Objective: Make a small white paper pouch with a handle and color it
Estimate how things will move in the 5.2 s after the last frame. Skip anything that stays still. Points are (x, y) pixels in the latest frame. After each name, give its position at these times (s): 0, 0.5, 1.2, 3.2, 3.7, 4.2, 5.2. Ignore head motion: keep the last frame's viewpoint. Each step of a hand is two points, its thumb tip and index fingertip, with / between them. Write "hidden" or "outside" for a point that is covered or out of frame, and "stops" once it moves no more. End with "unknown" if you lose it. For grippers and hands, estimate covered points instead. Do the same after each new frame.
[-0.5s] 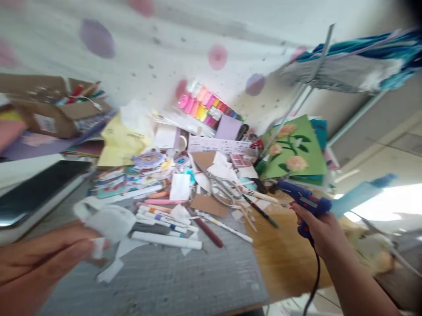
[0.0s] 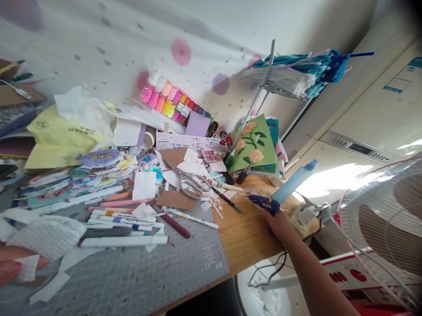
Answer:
white paper pouch with handle: hidden (62, 241) (71, 238) hidden outside outside outside
blue hot glue gun: (267, 205) (252, 207) stops

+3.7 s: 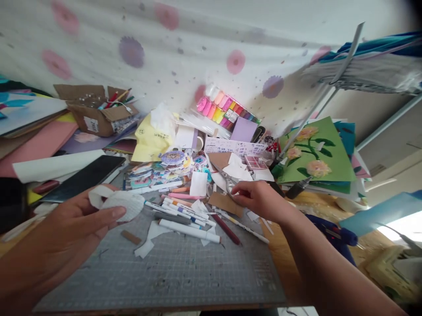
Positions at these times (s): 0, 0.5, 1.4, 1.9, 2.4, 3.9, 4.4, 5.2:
white paper pouch with handle: (123, 205) (117, 202) (109, 198) (51, 189) (65, 229) (138, 226) (133, 229) (131, 221)
thin blue paintbrush: (124, 183) (124, 183) (124, 183) (124, 183) hidden (185, 188) (186, 195) (195, 183)
left hand: (128, 204)/(125, 196) (121, 200)/(121, 196) (112, 192)/(110, 187) (57, 178)/(59, 173) (64, 240)/(71, 232) (137, 231)/(135, 220) (136, 225)/(136, 216) (136, 213)/(131, 215)
right hand: (237, 194)/(234, 196) (198, 235)/(185, 209) (219, 186)/(215, 186) (185, 203)/(175, 208) (105, 210)/(111, 200) (165, 206)/(166, 207) (162, 214)/(160, 216) (178, 192)/(180, 196)

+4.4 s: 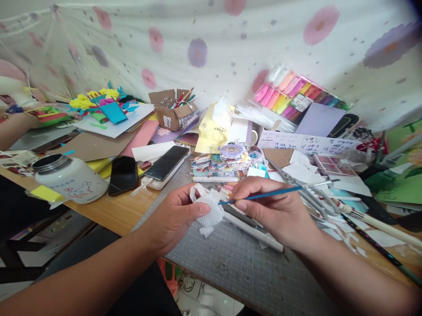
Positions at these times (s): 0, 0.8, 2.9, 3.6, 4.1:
white paper pouch with handle: (210, 210) (204, 201) (204, 185) (206, 190) (207, 193)
blue hot glue gun: hidden hidden outside (267, 232) (263, 235)
thin blue paintbrush: (276, 192) (287, 180) (205, 219) stops
left hand: (212, 207)/(211, 199) (208, 196)/(203, 197) (202, 185)/(199, 185) (204, 188)/(198, 193) (204, 190)/(198, 200)
right hand: (236, 203)/(235, 205) (249, 185)/(251, 189) (375, 248)/(365, 232) (260, 237)/(254, 228) (258, 237)/(254, 228)

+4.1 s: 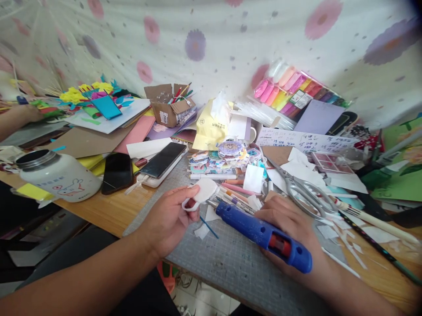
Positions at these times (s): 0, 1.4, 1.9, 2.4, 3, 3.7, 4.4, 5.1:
white paper pouch with handle: (204, 190) hidden hidden (193, 179) (183, 171) (188, 176) (197, 184) (205, 187)
blue hot glue gun: (263, 234) outside outside outside hidden hidden hidden hidden
small folded white paper piece: hidden hidden hidden hidden (202, 232) (201, 235) (212, 202) (214, 203)
right hand: (257, 236)/(253, 227) (413, 261)/(401, 258) unknown

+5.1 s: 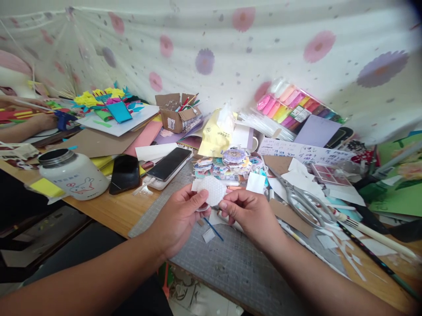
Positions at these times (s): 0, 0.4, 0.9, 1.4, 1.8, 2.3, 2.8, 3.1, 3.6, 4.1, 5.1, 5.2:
white paper pouch with handle: (212, 190) (213, 192) (194, 178) (193, 176) (195, 179) (205, 189) (207, 192) (210, 196) (207, 195) (214, 197) (217, 199) (213, 197)
thin blue paintbrush: (212, 227) (212, 227) (212, 227) (213, 204) (309, 192) (286, 240) (290, 240) (290, 243) (287, 257) (266, 194) (256, 196) (266, 196)
left hand: (209, 190)/(211, 190) (211, 193)/(212, 191) (195, 178)/(190, 181) (194, 178)/(189, 181) (196, 182)/(191, 183) (207, 190)/(205, 189) (208, 191)/(208, 191) (214, 195)/(214, 191) (210, 193)/(210, 191) (214, 198)/(216, 195) (219, 202)/(216, 196) (216, 199)/(214, 195)
right hand: (218, 203)/(222, 210) (220, 202)/(226, 207) (220, 220)/(211, 221) (230, 216)/(223, 219) (272, 188)/(277, 189) (242, 222)/(236, 220) (248, 221)/(242, 220) (244, 220)/(238, 220) (245, 231)/(234, 231) (241, 201)/(232, 203) (225, 216)/(233, 221) (239, 202)/(235, 211)

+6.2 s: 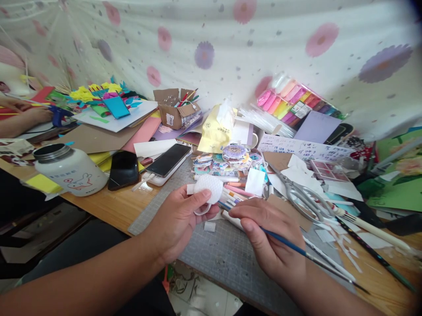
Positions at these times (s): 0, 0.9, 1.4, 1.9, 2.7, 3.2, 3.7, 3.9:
white paper pouch with handle: (208, 190) (217, 203) (209, 197) (196, 188) (213, 199) stops
thin blue paintbrush: (293, 247) (275, 217) (248, 226) (230, 246) stops
small folded white paper piece: (210, 226) (210, 226) (210, 226) (209, 228) (228, 203) (234, 201) (234, 203) (229, 203)
left hand: (213, 190)/(212, 185) (219, 203)/(220, 198) (208, 193)/(203, 193) (199, 180)/(193, 183) (209, 190)/(220, 190) (210, 188)/(215, 186) (209, 187)/(212, 189) (211, 188)/(219, 189)
right hand: (242, 223)/(230, 218) (240, 196)/(234, 192) (230, 206)/(227, 204) (216, 230)/(212, 226) (232, 204)/(230, 205) (234, 201)/(237, 204) (229, 208)/(236, 200) (226, 207)/(231, 198)

